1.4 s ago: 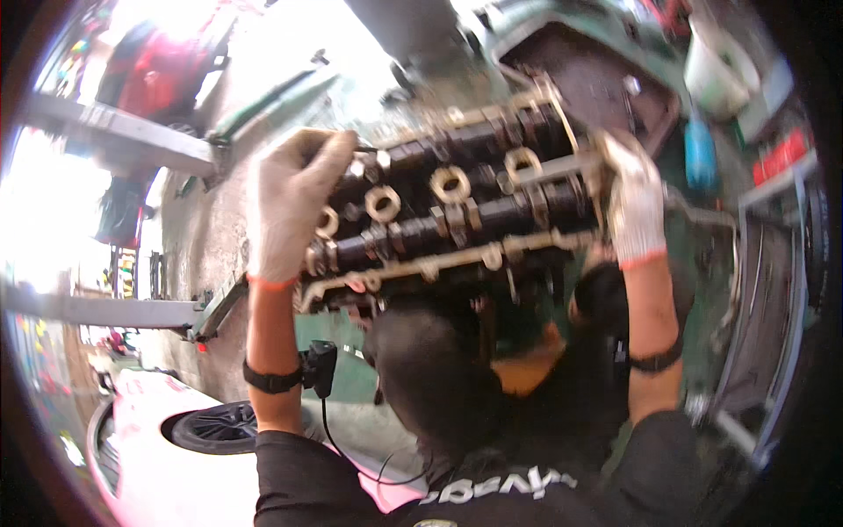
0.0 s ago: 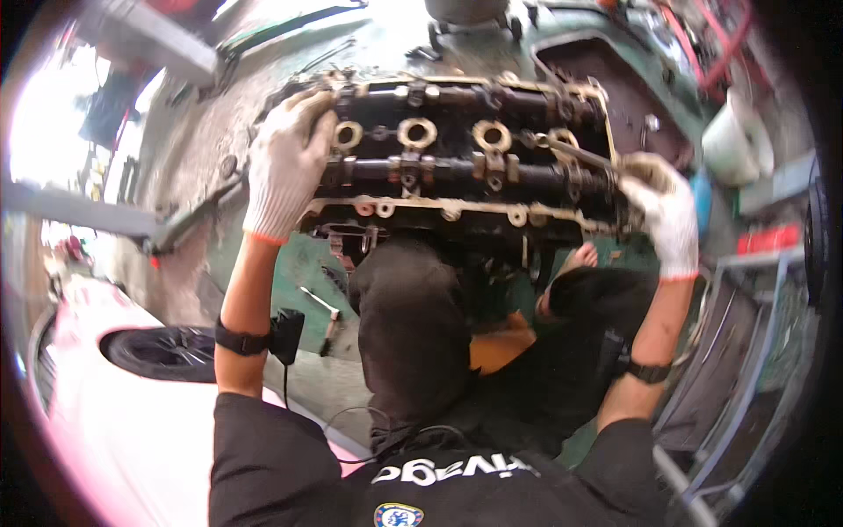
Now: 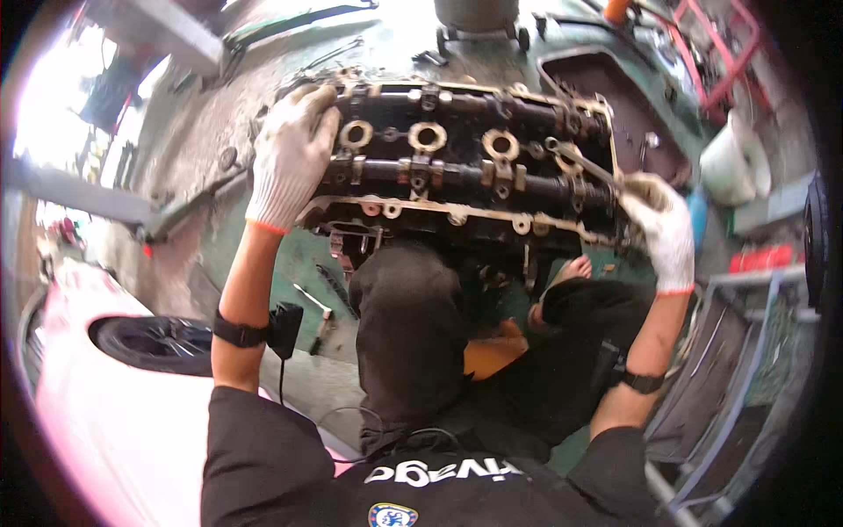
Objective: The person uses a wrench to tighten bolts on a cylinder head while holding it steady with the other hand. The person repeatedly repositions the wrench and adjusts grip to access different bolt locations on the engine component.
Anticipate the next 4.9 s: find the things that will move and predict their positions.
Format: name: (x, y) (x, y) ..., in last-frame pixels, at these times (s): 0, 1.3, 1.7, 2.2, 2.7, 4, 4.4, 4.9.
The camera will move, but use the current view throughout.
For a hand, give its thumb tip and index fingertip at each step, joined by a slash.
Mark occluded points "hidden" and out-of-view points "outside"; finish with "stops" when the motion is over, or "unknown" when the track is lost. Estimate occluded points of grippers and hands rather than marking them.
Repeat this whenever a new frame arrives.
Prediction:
silver combination wrench: (597, 171) (369, 153) (380, 150) (396, 137) (430, 121) hidden hidden (336, 132)
left hand: (332, 108)/(325, 91) (335, 129)/(366, 95) (343, 125)/(368, 90) (348, 125)/(371, 86) (351, 121)/(373, 89) (369, 132)/(371, 105) (393, 154)/(378, 135) (395, 166)/(371, 137)
right hand: (626, 196)/(623, 179) (371, 171)/(362, 191) (381, 168)/(372, 186) (415, 148)/(411, 158) (463, 127)/(455, 145) (293, 79)/(315, 67) (299, 91)/(308, 76) (346, 193)/(321, 169)

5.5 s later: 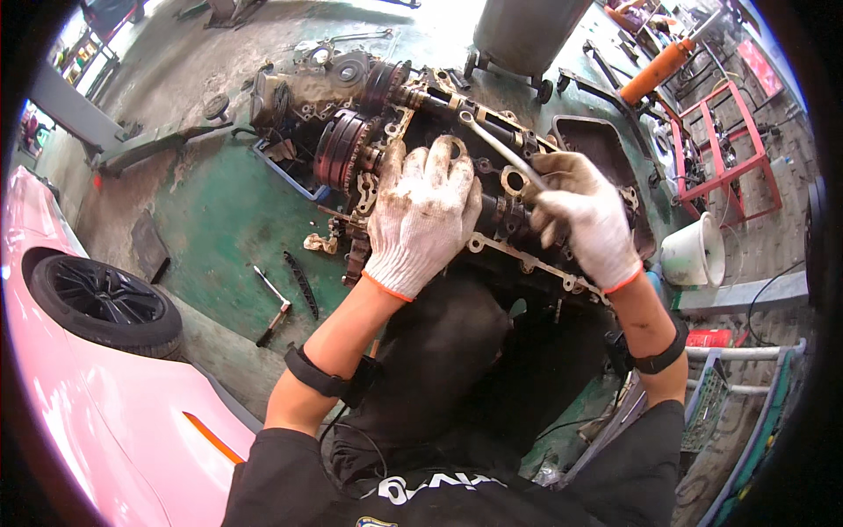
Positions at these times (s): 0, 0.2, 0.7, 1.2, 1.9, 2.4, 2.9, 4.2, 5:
silver combination wrench: (508, 155) (521, 128) (453, 84) (491, 158) (460, 88) (464, 93) (468, 99) (644, 221) (633, 223)
left hand: (468, 183)/(463, 159) (468, 182)/(464, 157) (470, 181)/(463, 161) (473, 187)/(462, 164) (470, 182)/(464, 158) (462, 195)/(451, 162) (468, 180)/(460, 158) (450, 110)/(441, 100) (435, 106)/(447, 89)
right hand: (545, 191)/(535, 171) (564, 133)/(559, 127) (410, 39)/(419, 29) (515, 222)/(502, 212) (440, 44)/(439, 50) (473, 182)/(462, 164) (497, 87)/(493, 73) (675, 225)/(674, 221) (661, 231)/(659, 227)

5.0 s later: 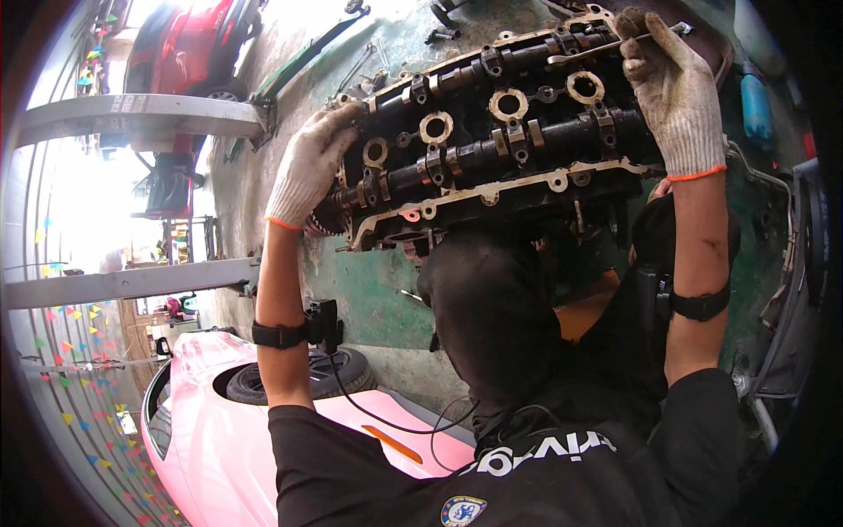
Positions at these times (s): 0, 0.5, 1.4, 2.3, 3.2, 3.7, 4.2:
silver combination wrench: (615, 45) (612, 46) (601, 49) (615, 52) (604, 55) (601, 53) (403, 106)
left hand: (348, 131)/(352, 108) (357, 127)/(357, 111) (363, 113)/(349, 121) (361, 117)/(359, 109) (354, 131)/(367, 111) (363, 126)/(363, 112) (348, 102)/(360, 99)
right hand: (655, 23)/(645, 22) (654, 19)/(641, 17) (652, 14)/(636, 14) (651, 17)/(635, 17) (663, 15)/(647, 17) (673, 21)/(648, 22) (428, 80)/(422, 81)

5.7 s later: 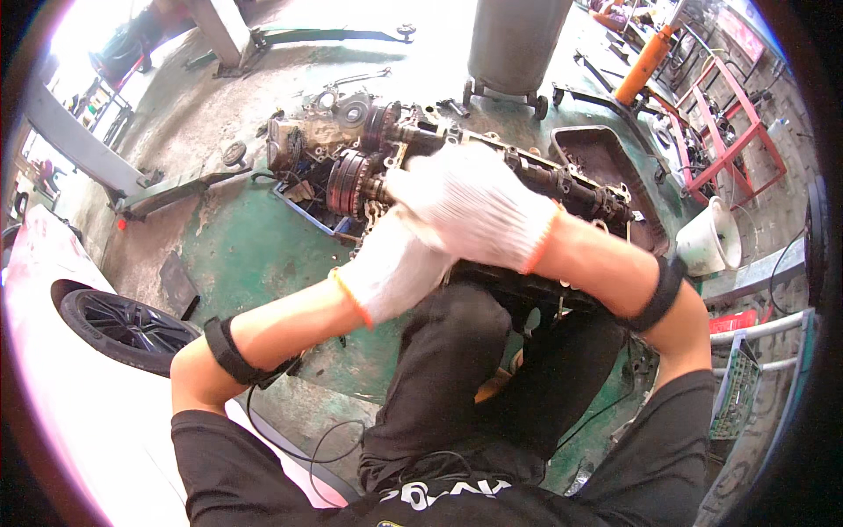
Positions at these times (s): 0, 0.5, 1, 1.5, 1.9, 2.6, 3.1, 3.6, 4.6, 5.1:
silver combination wrench: hidden (499, 131) (563, 169) (630, 218) (616, 232) (614, 241) (623, 239) stops
left hand: (449, 241)/(458, 210) (404, 153)/(396, 126) (386, 155)/(377, 139) (422, 148)/(434, 118) (427, 150)/(448, 132) (445, 141)/(447, 120) (434, 140)/(431, 126) (447, 145)/(439, 127) (435, 134)/(420, 123) (420, 133)/(402, 129)
right hand: (415, 200)/(418, 192) (519, 112)/(515, 114) (373, 140)/(378, 126) (666, 196)/(654, 183) (650, 227)/(641, 210) (653, 245)/(644, 223) (662, 234)/(652, 221) stops

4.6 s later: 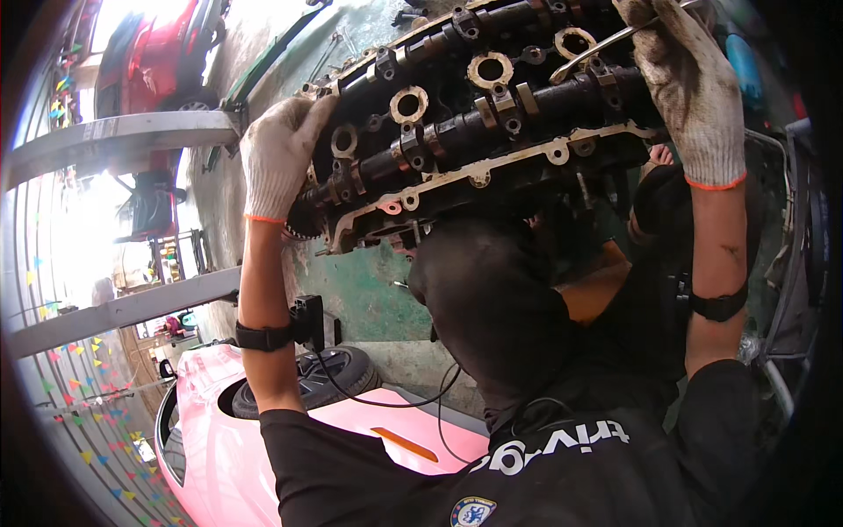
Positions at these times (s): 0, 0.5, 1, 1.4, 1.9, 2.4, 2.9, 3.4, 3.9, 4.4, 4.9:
silver combination wrench: (616, 37) (613, 37) (612, 37) (610, 39) (608, 40) hidden hidden hidden outside (388, 53) (373, 45)
left hand: (324, 106)/(312, 106) (317, 115)/(309, 122) (313, 103)/(304, 114) (311, 104)/(305, 114) (280, 95)/(276, 88) (532, 272)/(547, 238) (325, 109)/(332, 85) (313, 92)/(314, 80) (315, 78)/(327, 80) (339, 69)/(344, 71) (342, 63)/(341, 62)
right hand: outside outside outside outside outside outside outside outside (586, 23)/outside (404, 39)/(397, 40) (399, 33)/(384, 28)

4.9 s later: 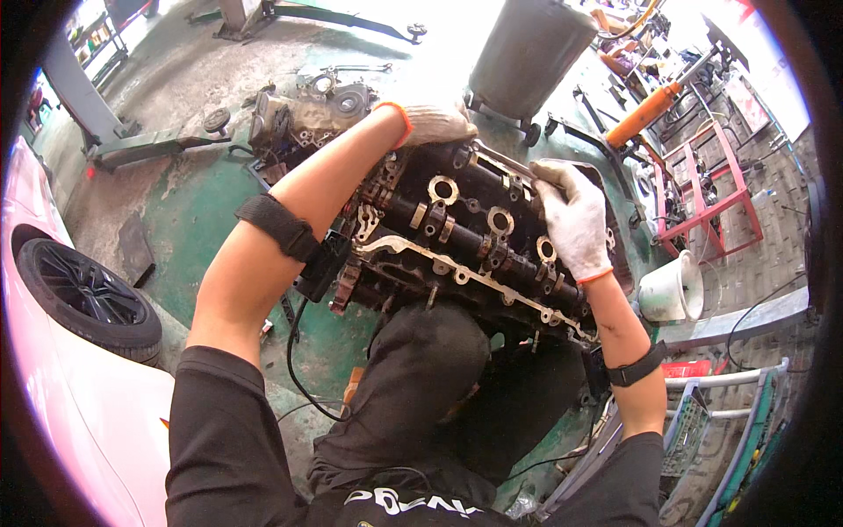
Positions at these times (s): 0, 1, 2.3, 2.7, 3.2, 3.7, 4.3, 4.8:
silver combination wrench: (518, 166) (495, 174) (497, 167) (503, 158) (510, 141) (489, 128) (461, 111) (537, 167)
left hand: (474, 138)/(458, 127) (460, 144)/(460, 132) (453, 140)/(458, 128) (460, 145)/(468, 137) (463, 136)/(473, 139) (476, 134)/(477, 136) (414, 136)/(425, 123) (392, 137)/(386, 124)
right hand: (540, 184)/(534, 169) (507, 204)/(507, 182) (496, 176)/(520, 184) (510, 153)/(523, 167) (519, 100)/(529, 115) (460, 69)/(476, 74) (408, 70)/(419, 69) (392, 98)/(386, 81)

